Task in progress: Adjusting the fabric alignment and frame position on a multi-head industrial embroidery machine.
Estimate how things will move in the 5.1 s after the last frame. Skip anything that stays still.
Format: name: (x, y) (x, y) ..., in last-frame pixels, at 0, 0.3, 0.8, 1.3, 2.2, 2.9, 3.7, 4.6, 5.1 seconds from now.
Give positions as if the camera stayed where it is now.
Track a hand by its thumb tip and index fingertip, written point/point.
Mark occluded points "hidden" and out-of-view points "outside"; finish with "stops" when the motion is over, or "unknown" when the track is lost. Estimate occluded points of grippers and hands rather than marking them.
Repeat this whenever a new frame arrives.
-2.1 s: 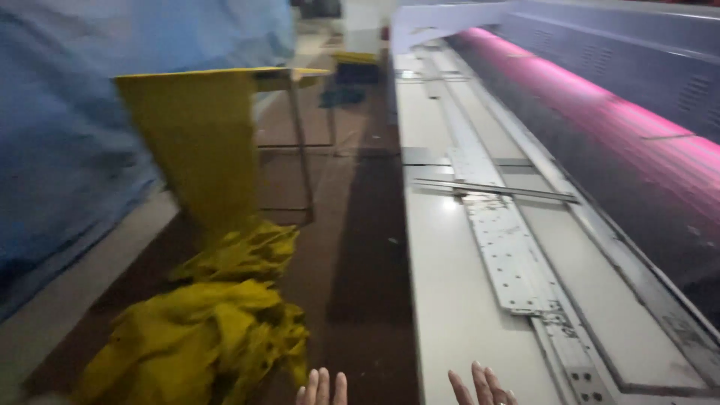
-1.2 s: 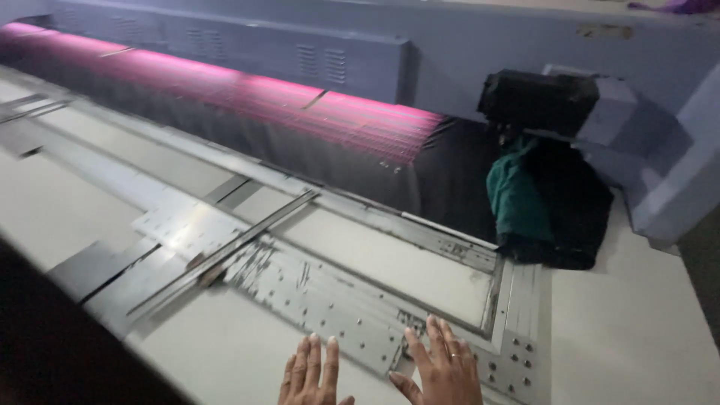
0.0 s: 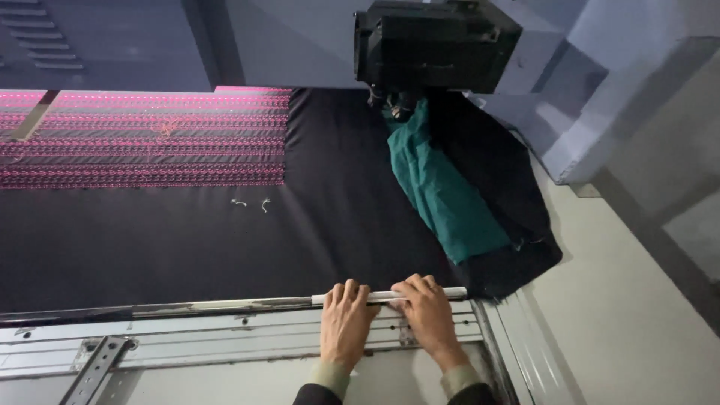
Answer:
white frame clip: (388, 296) (389, 291) (372, 350) outside stops
worn metal frame clip: (242, 304) (242, 304) (234, 300) (240, 300) outside outside stops
left hand: (378, 309)/(369, 296) (375, 291)/(370, 289) (283, 311)/(288, 298) (236, 297)/(227, 297) (298, 380)/(289, 346) (427, 342)/(419, 308) (382, 361)/(376, 324) (87, 400)/(81, 364) (61, 327)/(76, 295)
right hand: (390, 302)/(392, 291) (388, 290)/(390, 288) (353, 337)/(377, 341) (251, 294)/(265, 298) (298, 373)/(310, 362) (426, 328)/(428, 300) (399, 343)/(406, 310) (82, 400)/(106, 357) (90, 336)/(94, 306)

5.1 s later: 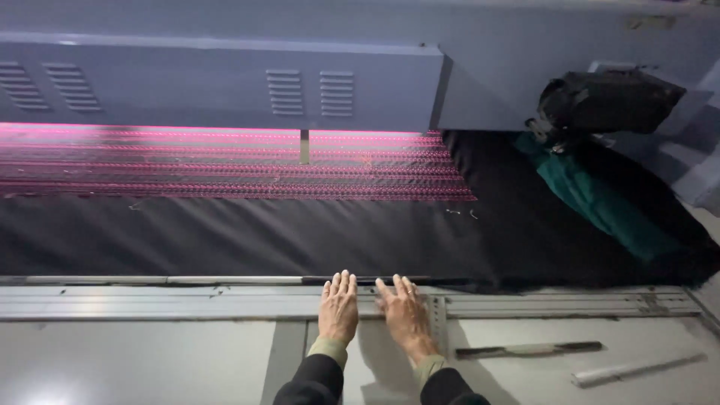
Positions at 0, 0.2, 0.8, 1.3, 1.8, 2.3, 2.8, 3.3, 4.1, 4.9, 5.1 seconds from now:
black frame clip: (367, 280) (361, 281) (343, 306) hidden hidden hidden hidden hidden hidden hidden hidden
white frame clip: (234, 279) (234, 279) (234, 279) (245, 284) (247, 269) (228, 343) stops
white frame clip: (96, 279) (96, 279) (96, 279) (96, 279) (96, 279) (96, 279) (115, 282) (98, 276) (85, 346) stops
left hand: (349, 299)/(353, 276) (362, 288)/(354, 279) (343, 302)/(340, 293) (230, 287)/(226, 277) (217, 274)/(216, 279) (142, 299)/(149, 285) (115, 283)/(109, 282) (96, 276)/(96, 282) outside outside outside
right hand: (380, 304)/(378, 281) (364, 285)/(369, 277) (350, 288)/(358, 299) (231, 297)/(234, 275) (223, 269)/(230, 278) (158, 297)/(174, 299) (110, 287)/(127, 281) (109, 272)/(120, 281) (35, 298)/(41, 309) outside outside

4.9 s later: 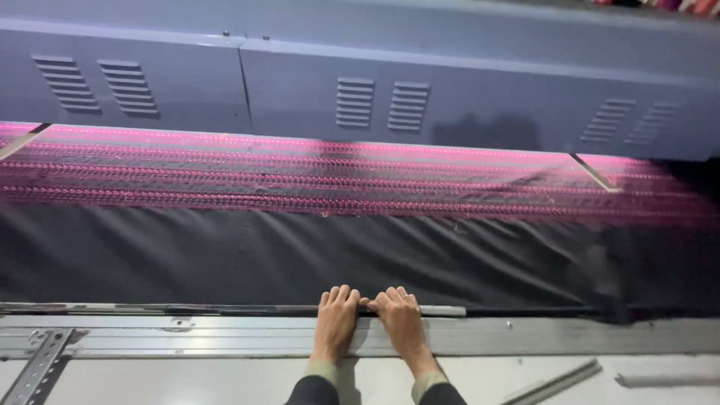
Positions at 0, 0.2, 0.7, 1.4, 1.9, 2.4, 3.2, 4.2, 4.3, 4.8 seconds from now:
off-white frame clip: (394, 309) (390, 347) (366, 397) (366, 397) (366, 397) (366, 397) (366, 397) hidden hidden hidden
black frame clip: (242, 308) (242, 308) (251, 315) (216, 338) outside outside outside hidden hidden hidden
worn metal frame clip: (90, 307) (90, 307) (90, 307) (90, 307) (90, 307) (86, 306) outside hidden hidden hidden
left hand: (360, 307)/(354, 312) (348, 348)/(344, 338) (251, 315)/(241, 310) (233, 338)/(226, 332) (144, 337)/(148, 310) (100, 308)/(96, 305) (2, 365)/outside outside outside outside
right hand: (368, 307)/(378, 316) (357, 345)/(372, 339) (258, 318)/(264, 306) (246, 317)/(252, 326) (126, 344)/(142, 317) (96, 310)/(117, 306) outside/(30, 370) outside outside outside

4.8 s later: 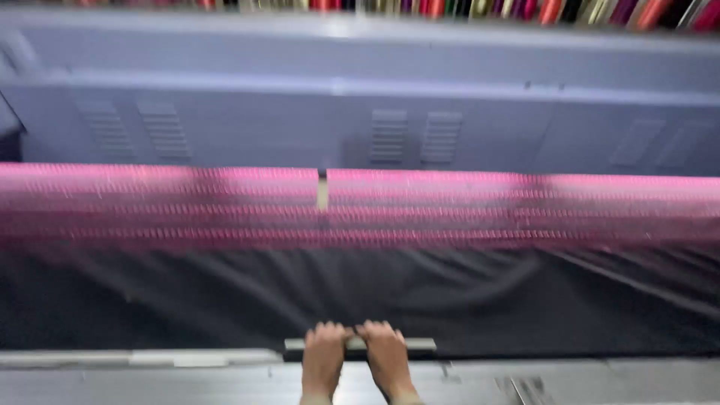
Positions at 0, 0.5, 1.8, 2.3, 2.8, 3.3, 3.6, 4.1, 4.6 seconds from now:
black fabric with pink embroidery: (360, 276) (360, 276) (360, 276) (360, 276) (360, 276) (360, 276) (360, 276) (360, 276) (90, 270)
cream frame clip: (360, 344) outside hidden outside hidden hidden hidden hidden hidden
white frame clip: (205, 358) (205, 358) (211, 350) outside outside hidden hidden hidden hidden
cream frame clip: (62, 358) (62, 358) (62, 358) (62, 358) (62, 358) (63, 342) (37, 364) hidden hidden
left hand: (350, 333)/(346, 343) (359, 402)/outside (205, 330)/(206, 326) unknown
right hand: (366, 335)/(361, 338) (367, 396)/(376, 395) (216, 329)/(219, 334) outside/(143, 401) (59, 400)/(74, 387) (62, 345)/(74, 345) (56, 341)/(66, 348) (13, 394)/(21, 386) outside/(7, 319)

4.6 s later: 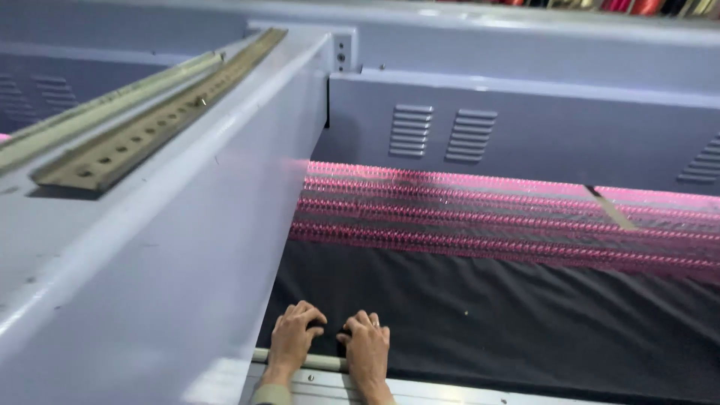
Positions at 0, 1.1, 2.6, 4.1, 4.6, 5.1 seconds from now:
black fabric with pink embroidery: (472, 298) (472, 299) (2, 251) stops
left hand: (322, 334)/(325, 327) (311, 329)/(320, 332) outside unknown
right hand: (339, 339)/(344, 335) (339, 326)/(337, 328) outside unknown

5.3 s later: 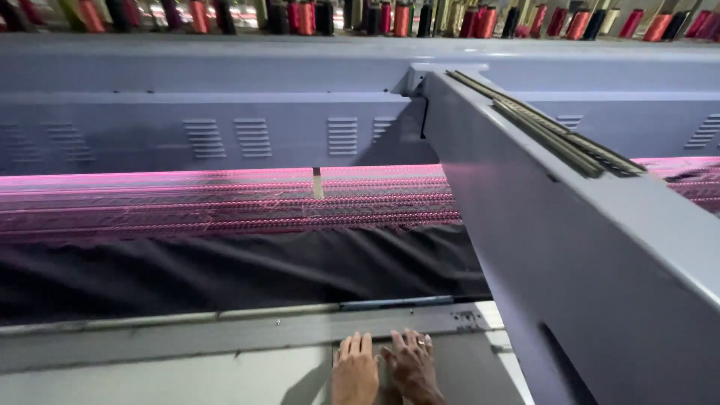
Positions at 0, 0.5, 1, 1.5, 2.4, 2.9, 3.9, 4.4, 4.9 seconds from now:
dark blue frame clip: (396, 301) (405, 311) (415, 333) (423, 367) (423, 367) (423, 367) (423, 367) (423, 367) hidden
cream frame clip: (279, 311) (279, 311) (279, 311) (281, 316) (274, 312) (278, 315) (277, 386) (277, 386) hidden
left hand: (373, 357)/(367, 334) (369, 302)/(363, 309) (371, 325)/(365, 335) (280, 323)/(279, 310) (323, 299)/(323, 307) (323, 309)/(323, 312) (199, 380)/(197, 369) (198, 334)/(204, 324) (220, 306)/(218, 314)
right hand: (382, 349)/(392, 331) (373, 300)/(379, 310) (374, 320)/(384, 331) (309, 322)/(311, 317) (326, 296)/(332, 312) (330, 300)/(334, 314) (219, 362)/(237, 351) (220, 322)/(230, 314) (221, 304)/(225, 317)

